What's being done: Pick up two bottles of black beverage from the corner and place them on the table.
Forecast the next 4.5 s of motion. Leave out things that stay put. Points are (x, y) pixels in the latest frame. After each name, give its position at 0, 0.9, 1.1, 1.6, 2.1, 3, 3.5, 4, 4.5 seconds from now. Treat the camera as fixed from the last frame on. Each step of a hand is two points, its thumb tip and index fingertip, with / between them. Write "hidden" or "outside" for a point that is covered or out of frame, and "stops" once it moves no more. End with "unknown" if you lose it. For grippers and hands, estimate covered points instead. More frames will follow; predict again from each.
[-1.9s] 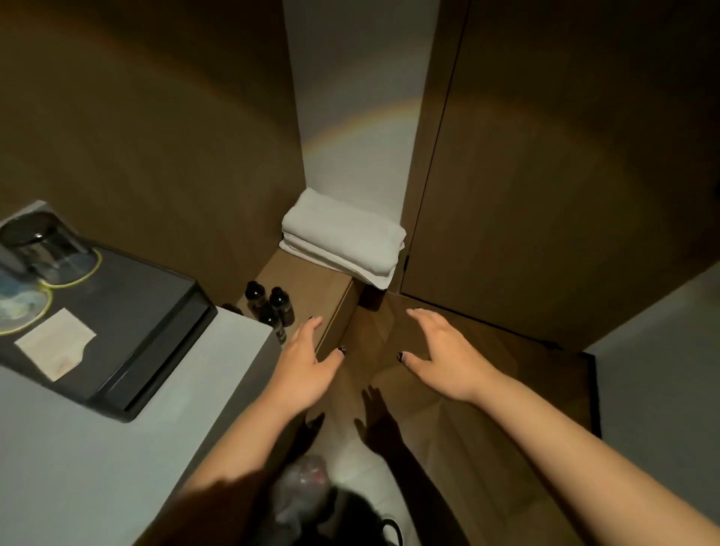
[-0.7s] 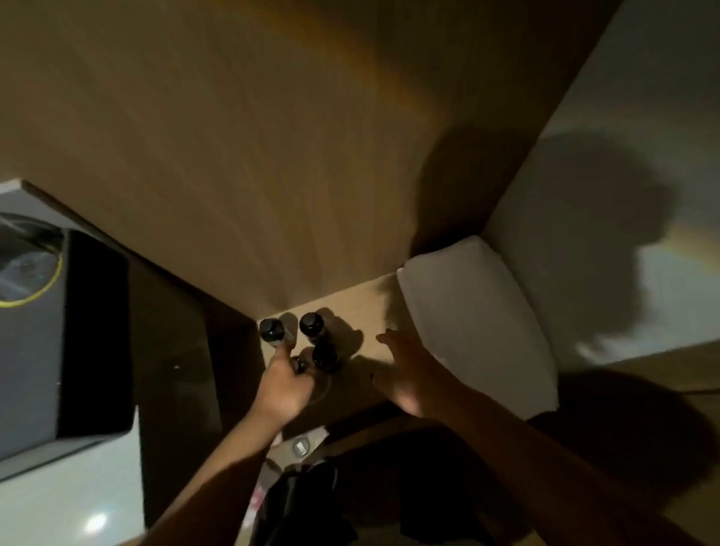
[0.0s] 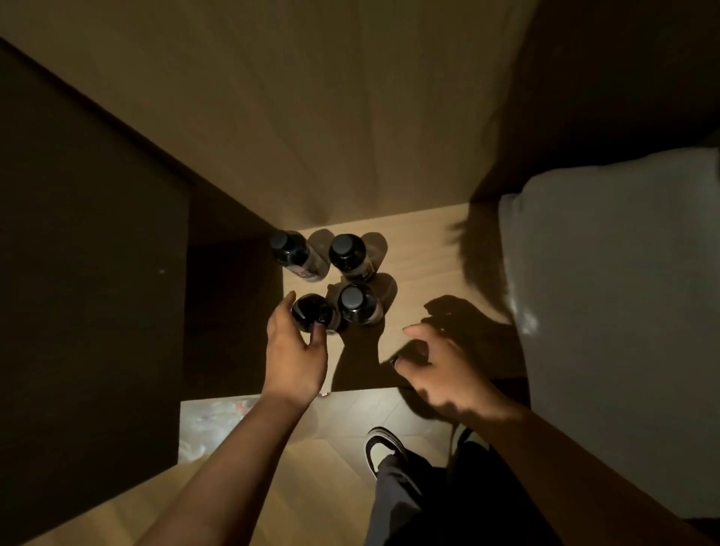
black beverage bottle: (316, 314) (291, 353) (308, 348) (443, 331) (477, 335) (385, 350) (157, 388) outside outside
black beverage bottle: (360, 304) (360, 304) (360, 304) (360, 304) (359, 299) (77, 452) hidden hidden hidden
left hand: (320, 320)/(293, 287) (227, 342)/(233, 325) (260, 334)/(267, 324) (347, 324)/(318, 282) (374, 312)/(354, 274) outside unknown
right hand: (397, 359)/(404, 328) (305, 405)/(317, 319) (303, 397)/(312, 335) (402, 360)/(417, 326) (441, 361)/(453, 339) outside/(281, 421) unknown

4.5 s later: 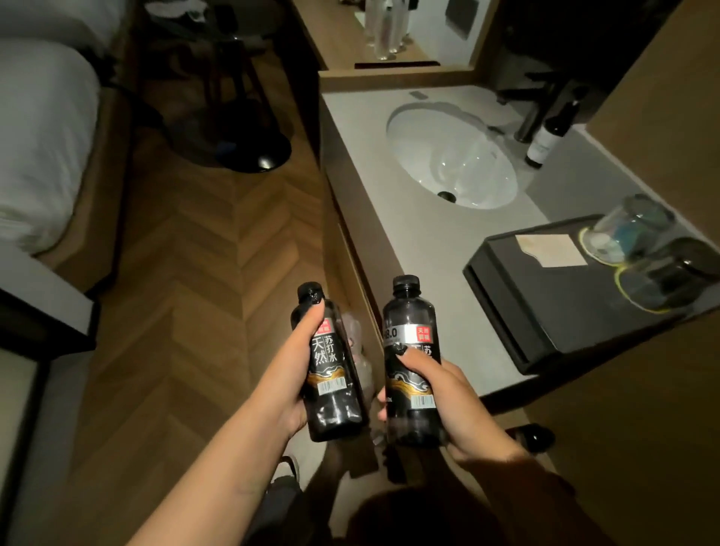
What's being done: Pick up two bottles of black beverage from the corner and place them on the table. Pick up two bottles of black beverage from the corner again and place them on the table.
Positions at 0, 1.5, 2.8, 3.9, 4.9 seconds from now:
black beverage bottle: (412, 362) (260, 91) (335, 15) (368, 30) (365, 27)
black beverage bottle: (326, 362) (226, 110) (314, 35) (361, 31) (360, 35)
left hand: (332, 305)/(355, 338) (222, 65)/(236, 90) outside/(324, 16) (359, 15)/(362, 11) outside
right hand: (396, 357)/(386, 358) (245, 77)/(249, 90) (325, 6)/(334, 9) (358, 23)/(367, 26) (355, 18)/(376, 19)

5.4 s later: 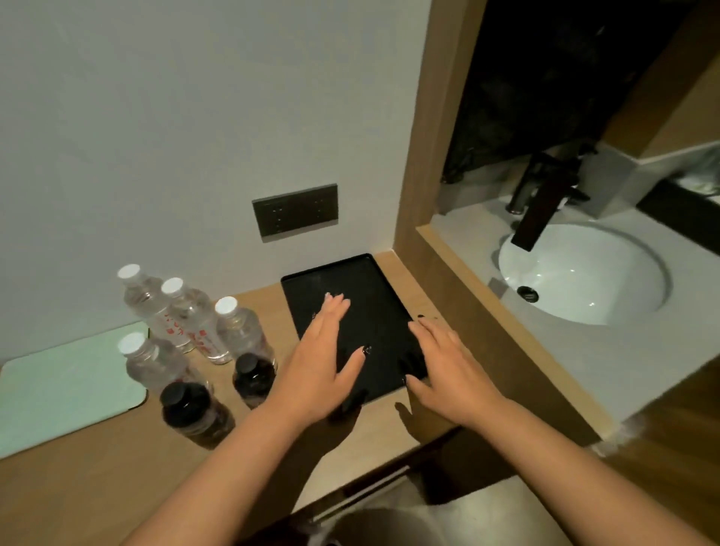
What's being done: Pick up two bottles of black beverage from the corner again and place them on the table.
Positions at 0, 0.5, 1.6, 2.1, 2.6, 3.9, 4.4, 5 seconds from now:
black beverage bottle: hidden hidden hidden hidden hidden (697, 253) (697, 253) (664, 265)
left hand: (367, 346)/(349, 289) (604, 371)/(586, 299) outside outside outside outside outside (664, 265)/(645, 257)
right hand: (401, 369)/(409, 310) (658, 420)/(669, 358) outside outside outside outside outside (718, 260)/(706, 253)

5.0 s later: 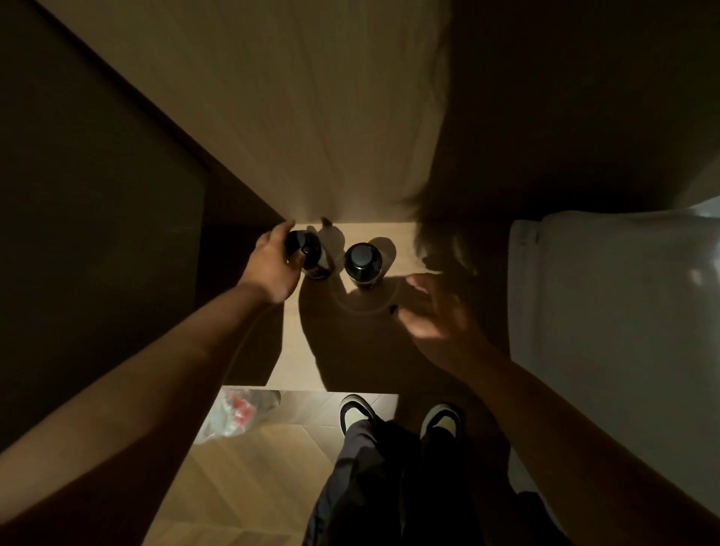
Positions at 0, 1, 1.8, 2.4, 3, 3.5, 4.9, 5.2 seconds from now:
black beverage bottle: (308, 253) (327, 310) (450, 346) (454, 366) (512, 441) hidden hidden hidden
black beverage bottle: (363, 265) (363, 265) (360, 262) (334, 311) (248, 444) hidden hidden hidden
left hand: (297, 253)/(291, 217) (308, 296)/(305, 277) (384, 282)/(349, 248) (334, 311)/(311, 302) (185, 393)/(240, 383) unknown
right hand: (404, 303)/(407, 274) (325, 347)/(342, 284) (425, 370)/(433, 346) (429, 366)/(434, 359) (473, 433)/(451, 383) unknown

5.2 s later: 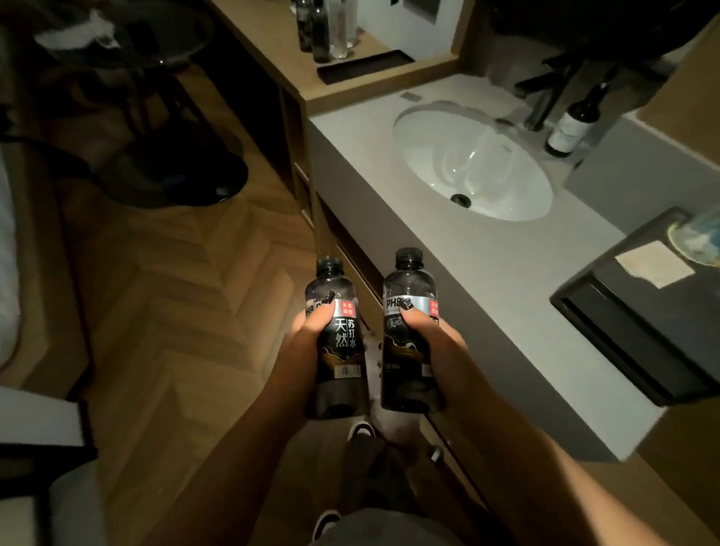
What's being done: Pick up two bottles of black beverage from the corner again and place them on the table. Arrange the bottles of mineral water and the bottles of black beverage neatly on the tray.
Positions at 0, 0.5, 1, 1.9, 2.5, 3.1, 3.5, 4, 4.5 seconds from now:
black beverage bottle: (411, 332) (383, 243) (319, 174) (282, 72) (291, 38) (311, 57) (302, 34) (273, 12) (273, 12)
black beverage bottle: (334, 339) (312, 234) (252, 155) (224, 41) outside (283, 11) (285, 11) outside outside
left hand: (335, 305)/(350, 309) (305, 204)/(327, 216) (246, 125)/(265, 147) (221, 14)/(233, 38) outside (283, 18)/(287, 9) (291, 13)/(294, 7) (274, 1)/outside outside
right hand: (396, 314)/(390, 318) (368, 204)/(361, 213) (288, 124)/(288, 140) (253, 17)/(256, 31) outside/(279, 4) (292, 32)/(300, 27) (284, 0)/outside outside (301, 2)/outside

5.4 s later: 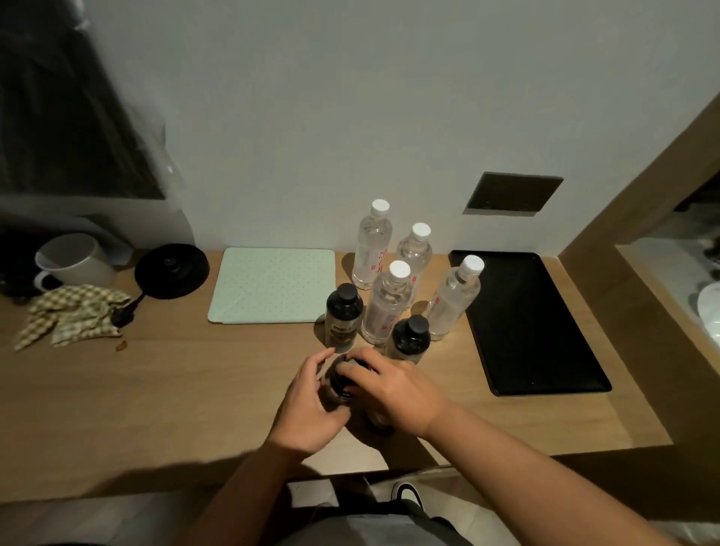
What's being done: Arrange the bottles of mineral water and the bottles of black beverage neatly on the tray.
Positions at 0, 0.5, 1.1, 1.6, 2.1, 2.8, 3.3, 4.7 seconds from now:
black beverage bottle: (345, 381) (325, 357) (326, 350) stops
clear water bottle with white cap: (453, 297) (453, 297) (453, 297) (453, 297) (450, 301) (472, 205) (369, 214) (489, 252)
clear water bottle with white cap: (412, 259) (412, 259) (412, 259) (412, 259) (412, 259) (412, 259) (412, 259) (532, 234)
left hand: (352, 409)/(341, 349) (340, 379)/(322, 334) (328, 357)/(298, 310) (428, 274)/(414, 237) (421, 277)/(414, 245) (512, 228)/(476, 172) (409, 202)/(392, 189) (557, 232)/(517, 226)
right hand: (367, 400)/(341, 365) (364, 354)/(340, 327) (355, 402)/(340, 361) (499, 271)/(507, 227) (471, 269)/(457, 249) (514, 109)/(514, 96) (437, 218)/(439, 206) (548, 216)/(537, 199)

